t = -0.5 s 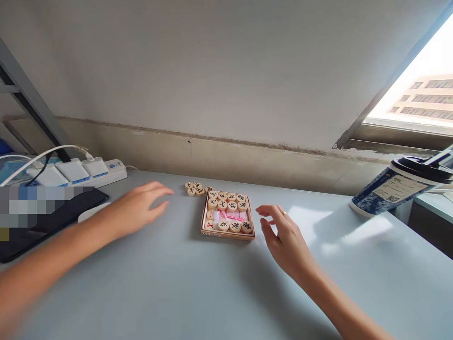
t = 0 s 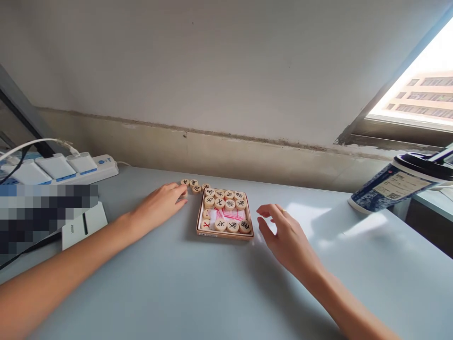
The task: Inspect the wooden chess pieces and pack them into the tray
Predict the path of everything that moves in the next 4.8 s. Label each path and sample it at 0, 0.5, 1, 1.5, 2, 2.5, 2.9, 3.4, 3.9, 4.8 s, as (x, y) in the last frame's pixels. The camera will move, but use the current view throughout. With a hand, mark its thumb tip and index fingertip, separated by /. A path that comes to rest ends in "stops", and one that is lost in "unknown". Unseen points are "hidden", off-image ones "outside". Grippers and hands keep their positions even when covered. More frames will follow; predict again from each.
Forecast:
round wooden chess piece with black 士 character: (185, 191) (220, 246) (224, 258) (223, 259) (221, 254) (223, 255) (221, 258) (221, 256) (221, 254) (222, 248)
left hand: (188, 200)/(188, 192) (214, 250)/(216, 253) (219, 255)/(218, 268) (222, 245)/(210, 274) (224, 260)/(215, 271) (222, 257)/(215, 263) (224, 262)/(209, 275) (220, 247)/(212, 266) (225, 256)/(215, 261) (220, 247)/(220, 251)
right hand: (261, 217)/(257, 218) (226, 248)/(221, 256) (226, 253)/(223, 264) (225, 257)/(224, 264) (226, 264)/(227, 266) (231, 264)/(232, 266) (233, 275)/(229, 271) (227, 262)/(227, 267) (228, 266)/(224, 265) (230, 259)/(228, 263)

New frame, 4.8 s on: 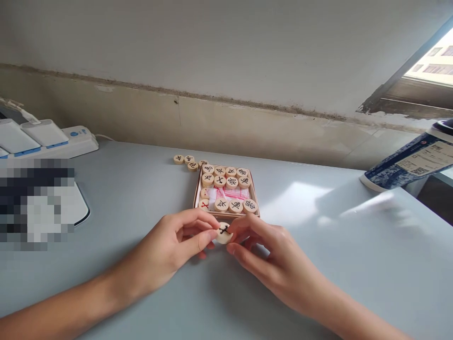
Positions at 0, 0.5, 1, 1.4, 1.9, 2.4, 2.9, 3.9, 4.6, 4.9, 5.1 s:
round wooden chess piece with black 士 character: (224, 232) (224, 235) (226, 231) (213, 209) (206, 198) stops
round wooden chess piece with black 卒 character: (178, 159) (178, 159) (178, 159) (178, 159) (178, 159) (177, 161) (175, 163) (222, 249) (224, 238) stops
left hand: (221, 232)/(220, 236) (222, 239)/(218, 233) (216, 229)/(225, 224) (209, 212)/(211, 203) (206, 196)/(205, 189) (190, 165)/(188, 156) (180, 157)/(182, 157) (221, 256)/(227, 234) (217, 243)/(222, 239) (217, 243)/(222, 246) (218, 242)/(220, 230)
right hand: (232, 244)/(230, 249) (228, 237)/(224, 237) (227, 236)/(230, 237) (234, 234)/(232, 233) (263, 236)/(253, 239) (266, 208)/(250, 198) (270, 205)/(253, 196) (226, 250)/(225, 252) (230, 248)/(231, 243) (231, 242)/(234, 250) (229, 241)/(236, 240)

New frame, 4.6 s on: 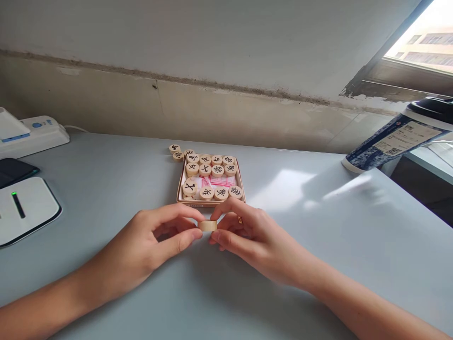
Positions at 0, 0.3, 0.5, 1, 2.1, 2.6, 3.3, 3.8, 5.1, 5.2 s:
round wooden chess piece with black 卒 character: (207, 226) (205, 224) (206, 224) (206, 230) (204, 232) (204, 225) (207, 223) (210, 231) (202, 238) (201, 235)
left hand: (200, 231)/(206, 227) (200, 231)/(205, 234) (202, 230)/(204, 218) (202, 235)/(202, 232) (203, 231)/(194, 226) (200, 217)/(193, 243) (204, 226)/(202, 233) (208, 231)/(213, 225) (214, 246)/(192, 247) (211, 242)/(194, 242)
right hand: (213, 235)/(214, 230) (213, 229)/(217, 236) (212, 228)/(219, 226) (210, 233)/(214, 234) (210, 233)/(213, 237) (215, 229)/(212, 229) (216, 231)/(209, 227) (223, 233)/(212, 242) (210, 248)/(194, 235) (211, 246)/(195, 230)

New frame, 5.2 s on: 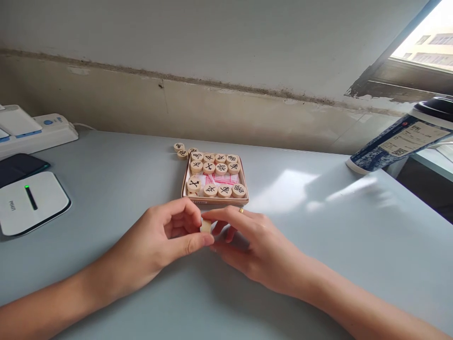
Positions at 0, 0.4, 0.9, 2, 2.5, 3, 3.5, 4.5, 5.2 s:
round wooden chess piece with black 卒 character: (206, 228) (209, 223) (212, 225) (209, 219) (205, 213) (243, 168) (236, 177) stops
left hand: (216, 236)/(199, 236) (209, 214)/(201, 224) (211, 224)/(210, 231) (204, 211)/(202, 221) (199, 215)/(202, 213) (183, 195)/(189, 194) (184, 200)/(192, 186) (198, 201)/(203, 186) (198, 200)/(209, 191)
right hand: (215, 241)/(199, 225) (213, 235)/(207, 222) (215, 234)/(204, 222) (222, 226)/(207, 224) (221, 234)/(200, 229) (247, 178)/(238, 173) (243, 183)/(233, 183) (245, 187)/(230, 189) (244, 187)/(230, 189)

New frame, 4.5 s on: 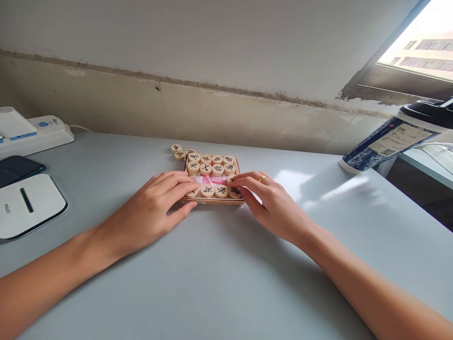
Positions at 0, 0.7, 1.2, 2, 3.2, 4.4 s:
round wooden chess piece with black character: (179, 155) (179, 155) (179, 155) (179, 155) (179, 155) (208, 228)
left hand: (195, 201)/(201, 186) (195, 200)/(206, 191) (196, 199)/(201, 179) (195, 200)/(201, 175) (177, 166)/(180, 157) (202, 233)/(217, 225)
right hand: (242, 187)/(227, 189) (240, 187)/(227, 189) (241, 188)/(227, 189) (239, 188)/(227, 188) (241, 187)/(227, 186) (204, 249)/(224, 254)

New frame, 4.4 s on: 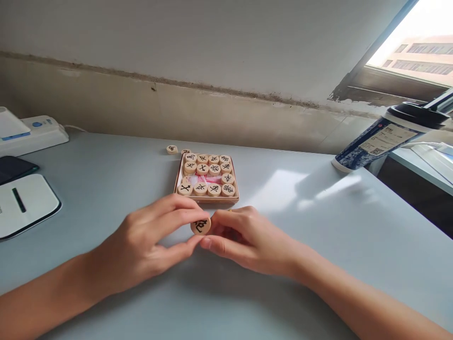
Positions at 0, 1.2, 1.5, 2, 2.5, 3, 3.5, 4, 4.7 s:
left hand: (196, 230)/(210, 222) (198, 222)/(189, 245) (199, 223)/(190, 245) (203, 226)/(199, 229) (201, 220)/(196, 226) (200, 219)/(192, 244) (201, 229)/(195, 232) (205, 227)/(202, 228) (194, 225)/(204, 223)
right hand: (197, 246)/(217, 250) (214, 231)/(202, 233) (214, 230)/(201, 232) (209, 222)/(200, 224) (209, 228)/(200, 219) (212, 232)/(207, 231) (208, 233)/(201, 230) (206, 231)/(201, 229) (201, 223)/(204, 230)

